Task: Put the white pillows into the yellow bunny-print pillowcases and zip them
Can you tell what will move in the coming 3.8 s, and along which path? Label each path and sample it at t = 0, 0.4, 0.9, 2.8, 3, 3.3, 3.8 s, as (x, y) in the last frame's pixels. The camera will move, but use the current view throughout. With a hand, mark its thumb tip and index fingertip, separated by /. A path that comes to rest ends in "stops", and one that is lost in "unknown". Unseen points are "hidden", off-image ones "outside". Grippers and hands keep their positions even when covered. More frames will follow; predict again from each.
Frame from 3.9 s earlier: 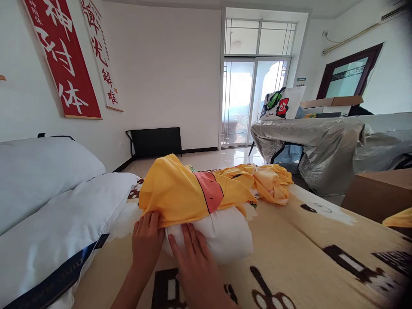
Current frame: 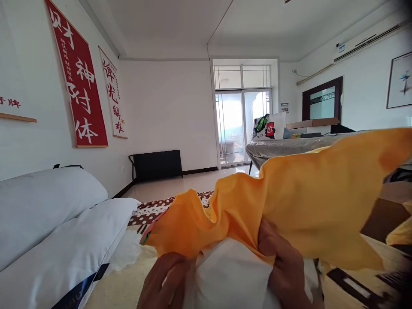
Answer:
white pillow: (235, 275) (226, 274) (240, 260) hidden (245, 268) (216, 281) (228, 249)
yellow bunny-print pillowcase: (270, 202) (260, 200) (240, 197) hidden (229, 213) (228, 211) (224, 212)
right hand: (247, 246)/(269, 267) (244, 255)/(236, 252) (182, 290)/(180, 277) unknown

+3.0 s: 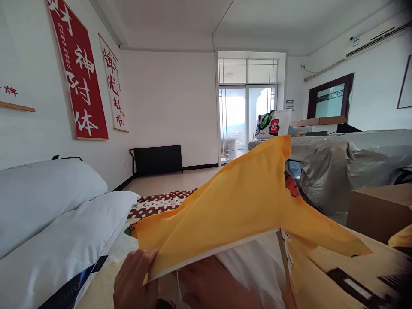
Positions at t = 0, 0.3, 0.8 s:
white pillow: (248, 268) (217, 280) (228, 246)
left hand: (152, 260)/(160, 254) (154, 258)/(163, 254) (170, 255)/(173, 243)
right hand: (185, 298)/(176, 283) (246, 243)/(232, 223) (286, 212)/(286, 208)

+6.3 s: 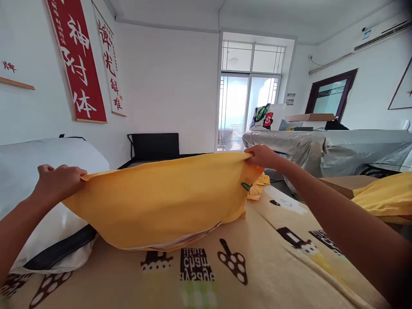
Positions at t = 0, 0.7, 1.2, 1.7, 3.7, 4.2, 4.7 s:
white pillow: (171, 240) (177, 218) (218, 229) (208, 218) (179, 227) (188, 229) (198, 232)
yellow bunny-print pillowcase: (171, 199) (177, 176) (214, 191) (203, 183) (161, 173) (188, 192) (222, 216)
left hand: (78, 186)/(84, 188) (91, 171)/(91, 173) (156, 150)/(157, 136) (164, 137)/(154, 141) unknown

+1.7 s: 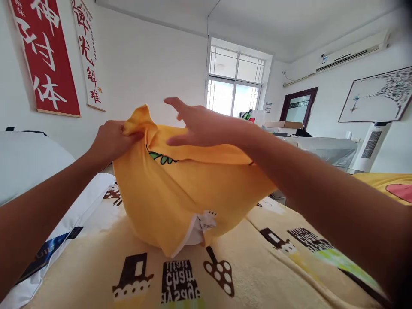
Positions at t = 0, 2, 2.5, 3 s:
white pillow: (194, 230) (160, 242) (171, 246) (183, 249)
yellow bunny-print pillowcase: (190, 189) (141, 179) (173, 201) (211, 228)
right hand: (173, 141)/(169, 113) (214, 146)/(211, 146) unknown

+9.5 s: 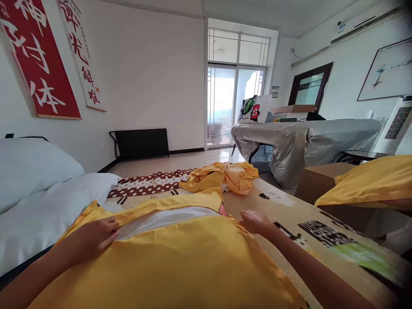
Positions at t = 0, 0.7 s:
yellow bunny-print pillowcase: (174, 257) (158, 207)
left hand: (121, 229)/(114, 239) (223, 235)/(216, 237)
right hand: (240, 221)/(241, 221) (206, 189)/(205, 192)

